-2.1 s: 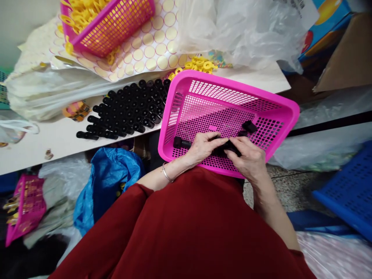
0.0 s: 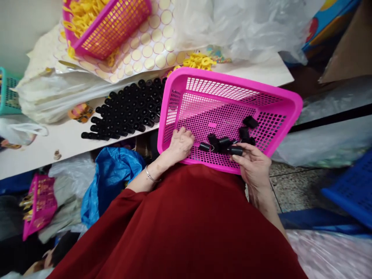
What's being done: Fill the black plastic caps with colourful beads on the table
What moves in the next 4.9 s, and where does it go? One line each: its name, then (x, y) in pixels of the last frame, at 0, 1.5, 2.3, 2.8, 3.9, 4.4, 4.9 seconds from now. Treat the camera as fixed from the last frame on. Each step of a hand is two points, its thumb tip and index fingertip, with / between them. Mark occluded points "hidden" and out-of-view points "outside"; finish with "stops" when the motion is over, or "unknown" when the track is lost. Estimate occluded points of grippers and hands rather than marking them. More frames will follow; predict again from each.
black plastic cap: (236, 150) (229, 154) (228, 156) (220, 158) hidden hidden hidden
black plastic cap: hidden (212, 152) (210, 154) (211, 156) (86, 147) hidden hidden
black plastic cap: hidden hidden hidden hidden hidden (246, 135) (251, 143)
left hand: (187, 144)/(191, 143) (218, 161)/(222, 154) (216, 163)/(220, 156) (217, 166)/(222, 159) (99, 142)/(91, 144) unknown
right hand: (231, 155)/(238, 144) (224, 158)/(227, 148) (224, 159)/(226, 150) (216, 162)/(218, 153) (247, 149)/(244, 147) (246, 145)/(246, 142) (254, 142)/(252, 139)

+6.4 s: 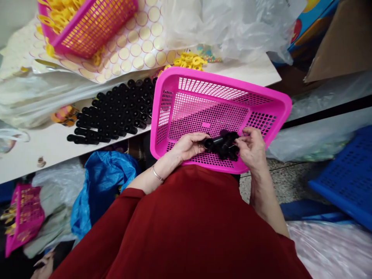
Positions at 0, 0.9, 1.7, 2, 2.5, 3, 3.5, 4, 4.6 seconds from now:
black plastic cap: (208, 143) (209, 144) (208, 143) (196, 133) (211, 145) (222, 151) (205, 159) (78, 156) hidden
black plastic cap: hidden hidden hidden hidden (244, 151) (236, 154) hidden hidden hidden
left hand: (205, 137)/(209, 136) (209, 138)/(211, 137) (209, 137)/(211, 136) (194, 127)/(196, 127) (213, 139)/(212, 138) (226, 146)/(220, 145) (214, 175)/(213, 162) (88, 149)/(81, 152) (96, 148)/(85, 149)
right hand: (236, 140)/(238, 134) (231, 155)/(238, 141) (247, 139)/(257, 129) (231, 153)/(229, 151) (236, 153)/(247, 145) (227, 157)/(240, 148) (218, 168)/(218, 140) (233, 146)/(233, 141) (230, 156)/(225, 150)

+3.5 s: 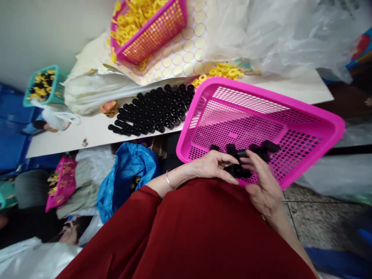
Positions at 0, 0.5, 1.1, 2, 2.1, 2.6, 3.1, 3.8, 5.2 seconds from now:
black plastic cap: (231, 168) (115, 142) hidden hidden hidden hidden hidden hidden hidden
black plastic cap: hidden hidden hidden (258, 175) (259, 175) (288, 178) (278, 176) (254, 170) hidden
black plastic cap: hidden hidden hidden hidden hidden (258, 169) (255, 170) (247, 168) hidden
left hand: (240, 186)/(240, 172) (122, 138)/(117, 140) (128, 138)/(120, 138) (243, 167)/(246, 170) (243, 167)/(247, 170) (258, 181)/(262, 173) (257, 180)/(255, 175) (252, 182)/(253, 172) unknown
right hand: (244, 180)/(248, 152) (262, 161)/(262, 155) (254, 171)/(249, 164) (256, 178)/(257, 169) (256, 178)/(255, 170) (284, 181)/(289, 171) (274, 178)/(284, 169) (248, 188)/(254, 161) (269, 161)/(275, 151)

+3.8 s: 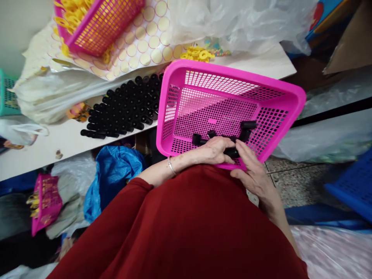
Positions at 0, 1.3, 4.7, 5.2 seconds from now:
large pink plastic basket: (224, 115) (224, 115) (334, 168) (299, 166)
right hand: (229, 170)/(233, 143) (246, 141)/(251, 131) unknown

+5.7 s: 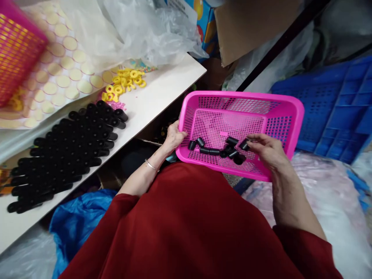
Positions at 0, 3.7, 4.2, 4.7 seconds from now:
left hand: (188, 133)/(188, 125) (182, 124)/(178, 122) (178, 84)/(179, 81) (194, 84)/(196, 71)

